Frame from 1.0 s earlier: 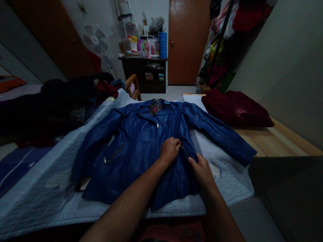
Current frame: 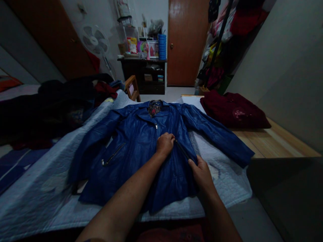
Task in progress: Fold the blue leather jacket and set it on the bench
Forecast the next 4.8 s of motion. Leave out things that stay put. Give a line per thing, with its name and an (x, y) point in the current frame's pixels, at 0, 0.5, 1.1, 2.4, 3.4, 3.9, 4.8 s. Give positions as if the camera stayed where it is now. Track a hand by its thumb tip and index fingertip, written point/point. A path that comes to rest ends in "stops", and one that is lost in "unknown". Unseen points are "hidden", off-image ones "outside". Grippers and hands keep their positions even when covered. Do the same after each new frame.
left hand: (174, 139)/(175, 139) (173, 140)/(173, 140) (171, 146)/(173, 137) (135, 161)/(132, 149) (119, 174)/(124, 165) (100, 166)/(102, 154) (107, 164)/(108, 152)
right hand: (189, 159)/(187, 154) (192, 160)/(193, 155) (198, 165)/(196, 157) (160, 173)/(160, 160) (130, 161)/(130, 151) (113, 161)/(108, 160) (115, 160)/(112, 161)

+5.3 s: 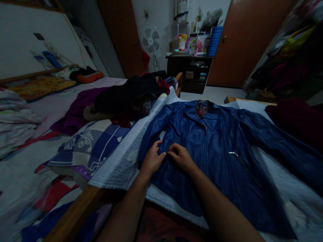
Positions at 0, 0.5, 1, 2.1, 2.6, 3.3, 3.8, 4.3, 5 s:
blue leather jacket: (207, 152) (208, 152) (207, 152) (207, 151) (206, 151) (205, 152) (205, 152) (205, 152) (203, 147)
left hand: (165, 153)/(164, 142) (164, 152)/(163, 142) (166, 154)/(164, 142) (165, 153)/(168, 143) (164, 153)/(167, 143) (168, 154)/(170, 144) (186, 163)/(183, 150) (206, 134)/(203, 129) (205, 129)/(202, 122)
right hand: (169, 153)/(168, 152) (171, 152)/(168, 153) (171, 151)/(169, 152) (179, 141)/(178, 142) (182, 137)/(181, 137) (186, 140)/(184, 133) (199, 146)/(200, 136) (211, 136)/(212, 131) (211, 118)/(211, 116)

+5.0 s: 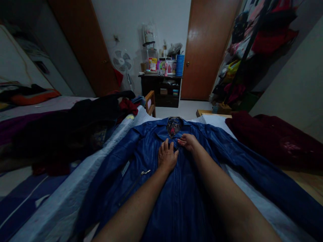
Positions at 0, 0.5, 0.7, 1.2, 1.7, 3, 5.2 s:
blue leather jacket: (175, 176) (175, 176) (174, 176) (174, 175) (175, 176) (171, 184) (157, 198)
left hand: (177, 151)/(173, 143) (179, 152)/(176, 143) (180, 154)/(178, 145) (180, 154)/(178, 146) (180, 154)/(178, 146) (174, 137)/(177, 139) (161, 161)/(147, 142)
right hand: (182, 138)/(181, 135) (184, 133)/(183, 134) (187, 136)/(187, 135) (182, 137)/(182, 134) (192, 135)/(192, 133) (189, 160)/(185, 151) (177, 182)/(174, 165)

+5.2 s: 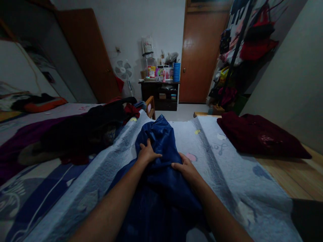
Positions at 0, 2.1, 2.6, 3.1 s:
blue leather jacket: (157, 178) (179, 166) (168, 161) (169, 165)
left hand: (161, 155)/(148, 140) (163, 144)/(165, 134) (147, 131)/(149, 126) (153, 135)/(148, 125)

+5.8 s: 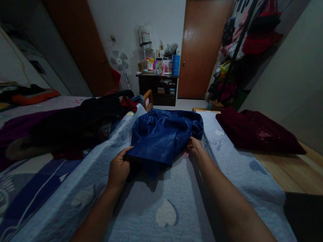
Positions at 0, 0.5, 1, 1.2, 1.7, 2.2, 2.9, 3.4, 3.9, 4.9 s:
blue leather jacket: hidden (168, 142) (170, 142) (169, 142) (169, 141) (169, 149) (170, 150) (175, 151) (175, 154) (172, 156)

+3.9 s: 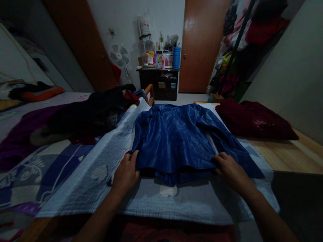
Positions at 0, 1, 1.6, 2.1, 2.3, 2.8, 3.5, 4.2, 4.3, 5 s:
blue leather jacket: (175, 140) (173, 142) (175, 141) (175, 140) (174, 140) (173, 142) (174, 149) (175, 150) (175, 151) (172, 152)
left hand: (135, 169)/(138, 152) (153, 169)/(161, 165) (152, 144)/(155, 142) (170, 182)/(173, 165) (164, 172)/(171, 168) (165, 179)/(173, 174) (161, 185)/(167, 169) (149, 175)/(160, 171) (148, 177)/(158, 174) (159, 195)/(164, 178)
right hand: (217, 166)/(211, 161) (203, 170)/(197, 166) (180, 181)/(177, 178) (179, 174)/(176, 177) (179, 184)/(173, 177) (193, 185)/(185, 184) (212, 164)/(211, 163) (225, 163)/(225, 164) (228, 166)/(227, 164) (210, 147)/(214, 149)

